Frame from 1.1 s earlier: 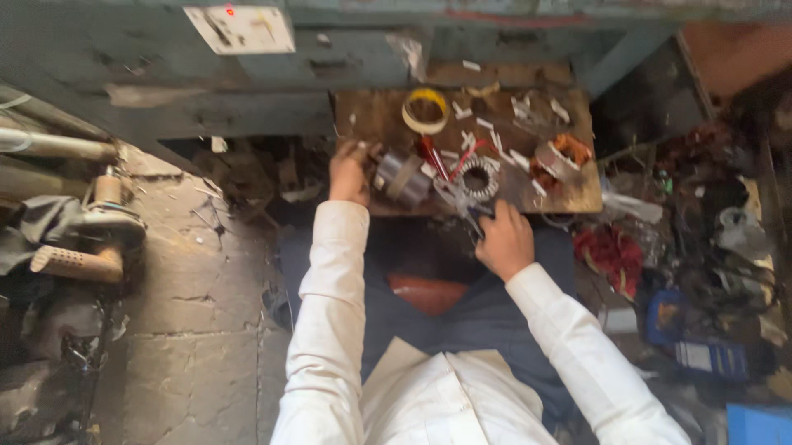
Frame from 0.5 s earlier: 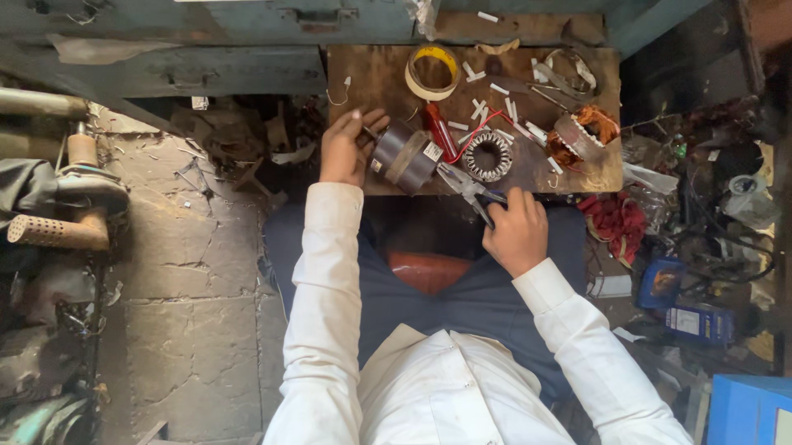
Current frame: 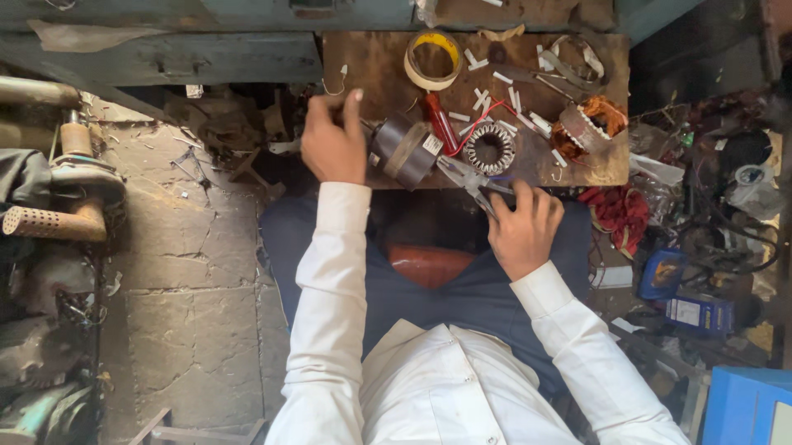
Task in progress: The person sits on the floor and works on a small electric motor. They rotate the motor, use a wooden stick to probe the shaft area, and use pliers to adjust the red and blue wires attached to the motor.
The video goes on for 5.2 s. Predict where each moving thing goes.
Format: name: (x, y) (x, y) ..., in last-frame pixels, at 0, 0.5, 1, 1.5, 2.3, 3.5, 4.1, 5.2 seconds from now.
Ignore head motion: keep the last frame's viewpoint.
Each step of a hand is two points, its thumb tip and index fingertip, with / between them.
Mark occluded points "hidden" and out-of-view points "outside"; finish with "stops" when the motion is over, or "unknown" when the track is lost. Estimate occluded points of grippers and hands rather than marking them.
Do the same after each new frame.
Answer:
small cylindrical electric motor with red and blue wires: (405, 151) (411, 145) (410, 137) (412, 135) (390, 184) (479, 257) (487, 254) (485, 254)
metal pliers with dark handles: (475, 184) (475, 181) (477, 181) (498, 232) (473, 317) stops
left hand: (363, 92)/(343, 100) (428, 103)/(415, 112) (430, 96)/(423, 103) (412, 95)/(399, 80) (372, 199)/(366, 143) (404, 228)/(478, 217) (429, 269)/(481, 206) (447, 276)/(478, 213)
right hand: (489, 210)/(492, 194) (496, 226)/(505, 216) (496, 224)/(499, 217) (518, 269)/(517, 246) (491, 331)/(487, 306) (521, 274)/(527, 255) (557, 245)/(519, 234) (523, 255)/(516, 222)

